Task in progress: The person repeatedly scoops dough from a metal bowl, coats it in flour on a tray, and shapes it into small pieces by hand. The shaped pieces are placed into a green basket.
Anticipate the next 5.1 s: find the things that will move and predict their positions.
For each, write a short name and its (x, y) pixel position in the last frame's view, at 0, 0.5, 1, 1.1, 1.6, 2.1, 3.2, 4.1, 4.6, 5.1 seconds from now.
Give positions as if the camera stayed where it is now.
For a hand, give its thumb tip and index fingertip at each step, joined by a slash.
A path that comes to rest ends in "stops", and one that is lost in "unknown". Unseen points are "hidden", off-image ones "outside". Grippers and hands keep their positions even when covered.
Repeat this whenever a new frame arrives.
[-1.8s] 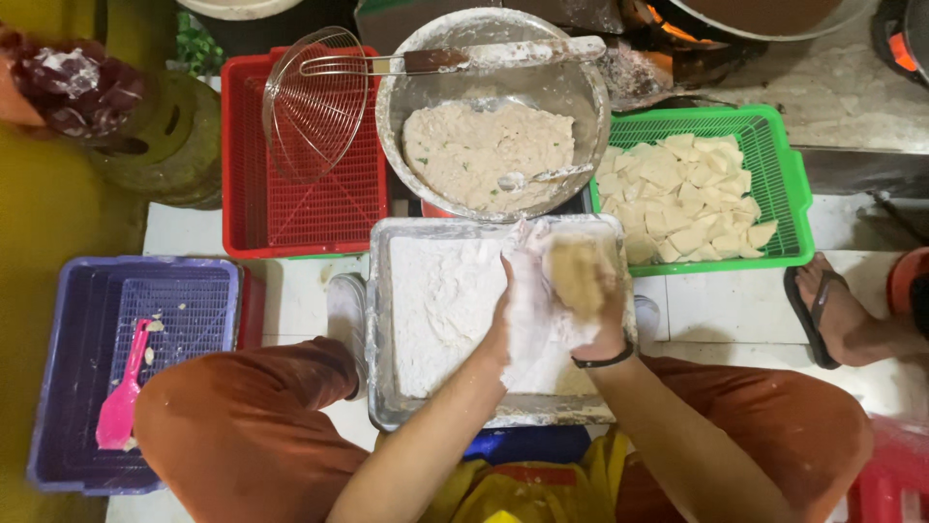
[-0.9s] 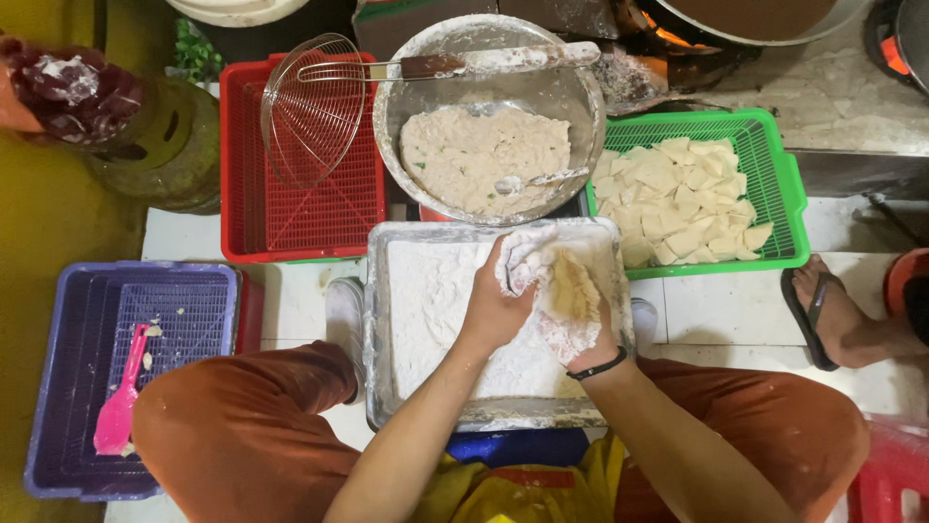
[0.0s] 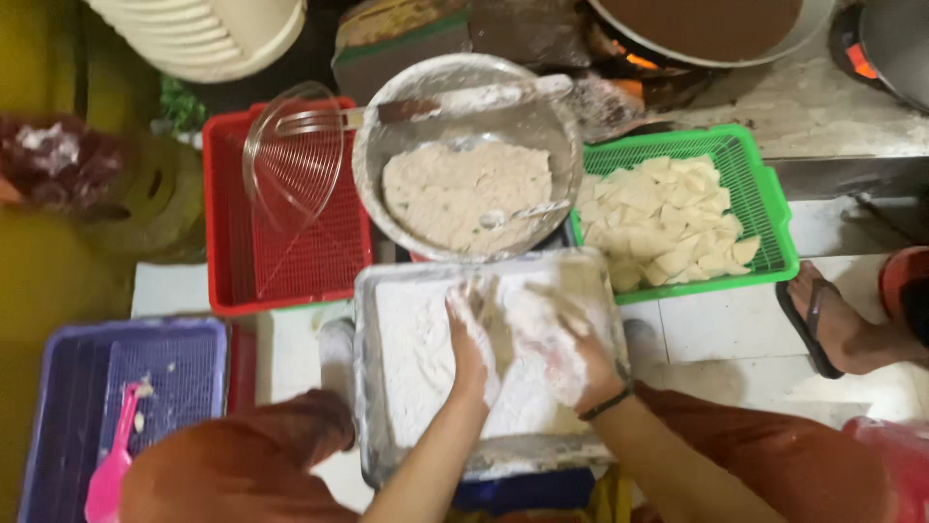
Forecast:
metal spoon: (523, 215) (523, 215) (523, 215) (523, 215) (482, 216) (484, 218) hidden (523, 222) stops
floured dough ball: (531, 312) (704, 31) hidden hidden hidden hidden hidden hidden hidden hidden
floured dough ball: hidden hidden hidden hidden hidden hidden (463, 286) (509, 303) (494, 333) (497, 336)
left hand: (460, 289)/(467, 276) (526, 349)/(503, 309) (523, 341)/(503, 305) (521, 342)/(501, 306) (518, 348)/(512, 316) (508, 335)/(504, 321) (469, 262)/(469, 261) (486, 292)/(492, 284) (435, 282)/(487, 260) (430, 294)/(481, 263)
right hand: (561, 308)/(541, 294) (667, 30)/(719, 35) unknown

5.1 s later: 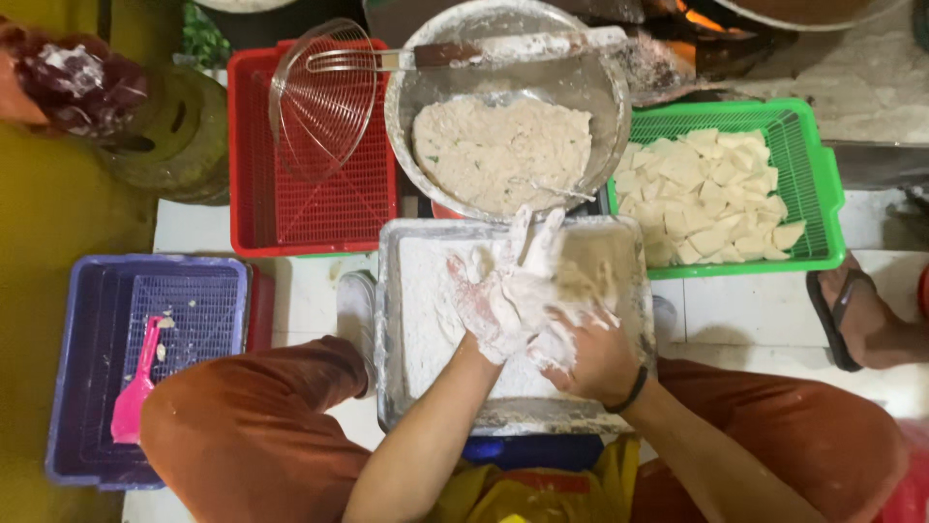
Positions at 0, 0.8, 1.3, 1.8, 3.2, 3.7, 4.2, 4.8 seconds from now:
floured dough ball: (520, 301) (516, 298) (507, 303) (514, 292) (526, 272) (502, 293) (511, 277) (555, 271)
pale tofu slice: hidden hidden hidden hidden (666, 189) (508, 287) (513, 273) hidden
left hand: (453, 251)/(511, 223) (454, 246)/(514, 205) (451, 249)/(513, 206) (463, 243)/(518, 209) (484, 203)/(558, 179) (447, 254)/(512, 222) (501, 255)/(494, 262) (523, 280)/(540, 284)
right hand: (538, 367)/(538, 318) (521, 391)/(518, 340) (532, 378)/(535, 321) (523, 386)/(528, 328) (694, 207)/(673, 198) (524, 338)/(535, 314) (546, 282)/(551, 282) (563, 282)/(574, 273)

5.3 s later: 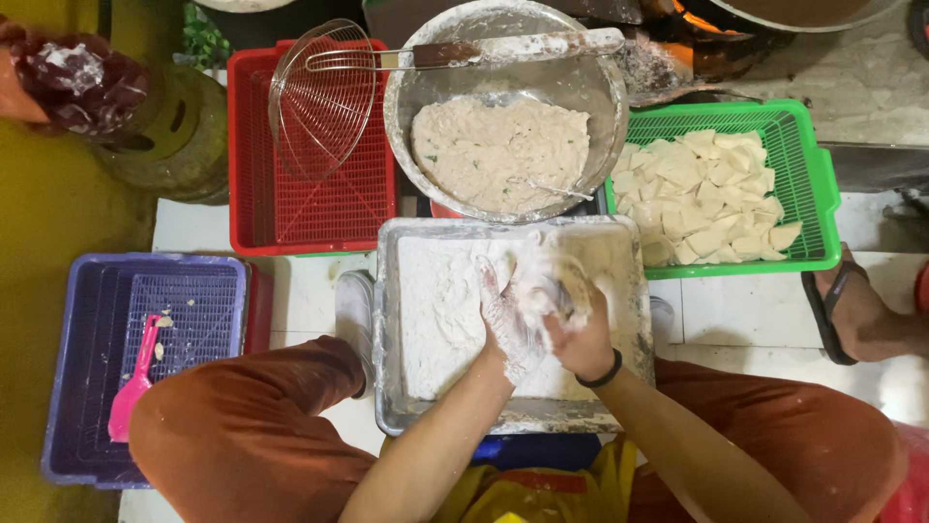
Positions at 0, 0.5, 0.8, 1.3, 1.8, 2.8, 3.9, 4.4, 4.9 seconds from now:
floured dough ball: (540, 295) (536, 292) (530, 289) (515, 288) (542, 300) (577, 275) (547, 293) (554, 303) (563, 313)
left hand: (482, 268)/(539, 255) (485, 275)/(534, 261) (478, 273)/(517, 269) (488, 267)/(524, 276) (491, 268)/(521, 289) (568, 300)/(551, 263) (512, 270)/(546, 246) (502, 291)/(513, 260) (498, 296)/(552, 306)
right hand: (536, 315)/(557, 289) (522, 327)/(555, 289) (546, 310)/(567, 258) (527, 348)/(553, 304) (538, 318)/(550, 295) (605, 269)/(596, 251) (521, 375)/(509, 333) (570, 398)/(590, 362) (575, 318)/(583, 294)

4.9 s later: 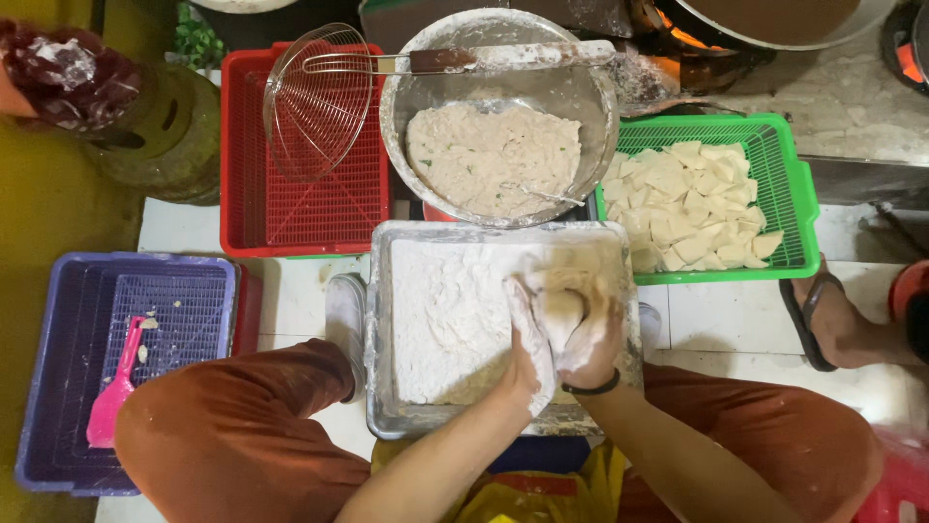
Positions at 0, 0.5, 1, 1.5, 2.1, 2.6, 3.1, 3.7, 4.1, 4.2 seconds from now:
floured dough ball: (560, 312) (558, 302) (571, 282) (575, 277) (566, 275) (571, 280) (571, 280) (541, 306) (549, 305) (552, 312)
left hand: (497, 295)/(550, 304) (508, 305)/(546, 281) (522, 282)/(565, 278) (570, 288)/(556, 248) (587, 323)/(533, 260) (552, 311)/(529, 260) (551, 291)/(542, 254) (507, 263)/(521, 244) (514, 325)/(490, 242) (503, 310)/(493, 266)
right hand: (572, 318)/(580, 294) (544, 319)/(556, 298) (580, 281)/(585, 284) (566, 262)/(569, 265) (596, 265)/(568, 262) (596, 271)/(563, 259) (578, 283)/(566, 261) (520, 335)/(535, 306) (565, 300)/(552, 293) (562, 308)/(534, 298)

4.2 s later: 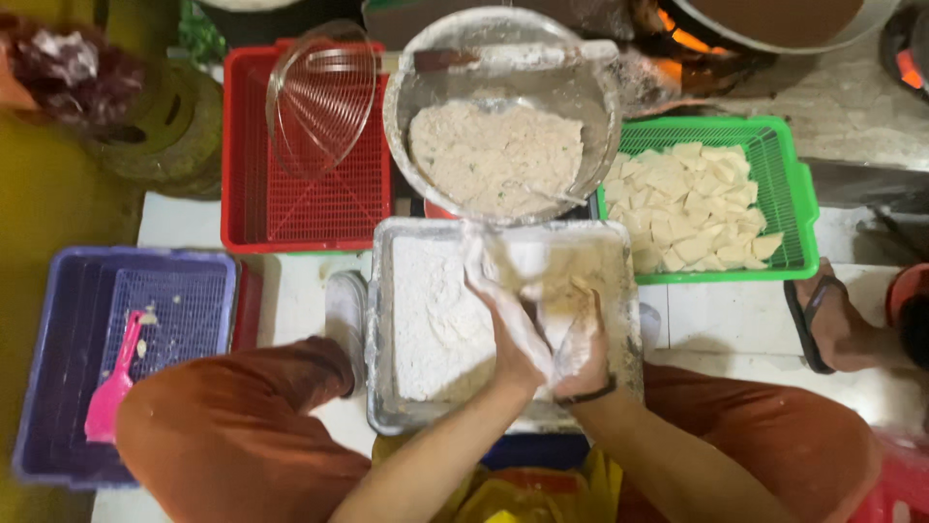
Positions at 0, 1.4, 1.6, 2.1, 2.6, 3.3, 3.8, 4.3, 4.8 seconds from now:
metal spoon: (544, 193) (544, 193) (544, 193) (544, 193) (544, 193) (543, 189) (542, 185) (538, 185) (527, 236)
floured dough ball: (555, 309) (542, 263) (659, 134) (760, 18) hidden hidden hidden hidden hidden
left hand: (507, 307)/(496, 263) (474, 262)/(480, 241) (519, 284)/(498, 260) (535, 320)/(514, 285) (534, 317)/(511, 282) (513, 320)/(511, 315) (509, 279)/(500, 278) (498, 258)/(502, 260) (501, 241)/(512, 245)
right hand: (565, 306)/(537, 296) (574, 249)/(562, 252) (691, 144)/(667, 137) outside/(793, 0) (624, 82)/(612, 111) (536, 213)/(542, 218) (555, 199)/(569, 198) (537, 212)/(566, 206) (575, 279)/(581, 259)

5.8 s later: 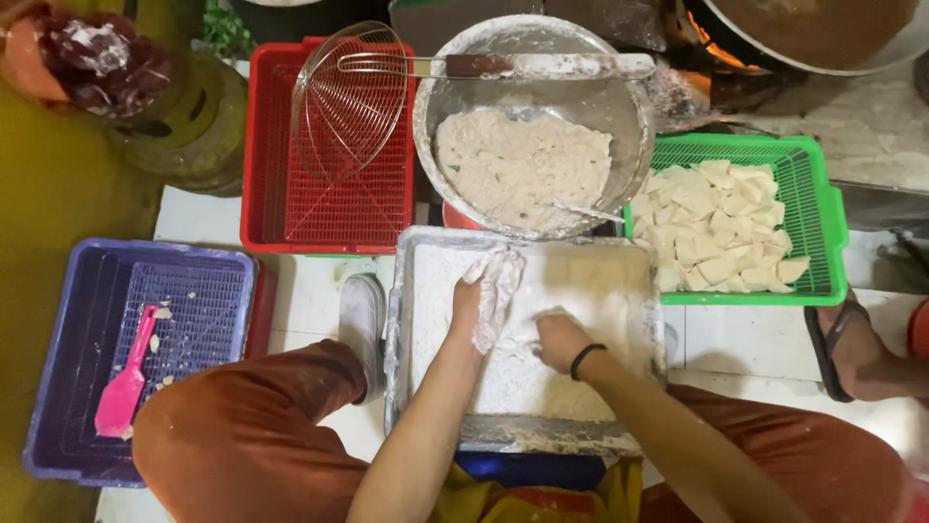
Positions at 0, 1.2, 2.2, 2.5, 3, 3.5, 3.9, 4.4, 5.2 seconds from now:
floured dough ball: (499, 276) (506, 294) (526, 310) (521, 310) (526, 308) (523, 303) (515, 307) (525, 306) (523, 318)
left hand: (523, 250)/(516, 253) (490, 272)/(510, 280) (485, 269)/(516, 245) (473, 272)/(516, 238) (493, 267)/(526, 233) (584, 288)/(566, 236) (544, 272)/(528, 219) (492, 272)/(520, 221) (487, 267)/(530, 231)
right hand: (532, 350)/(542, 336) (546, 363)/(564, 351) (539, 370)/(541, 334) (538, 375)/(544, 330) (538, 387)/(537, 347) (542, 395)/(548, 357) (552, 395)/(556, 358) (516, 403)/(520, 338) (543, 392)/(551, 341)

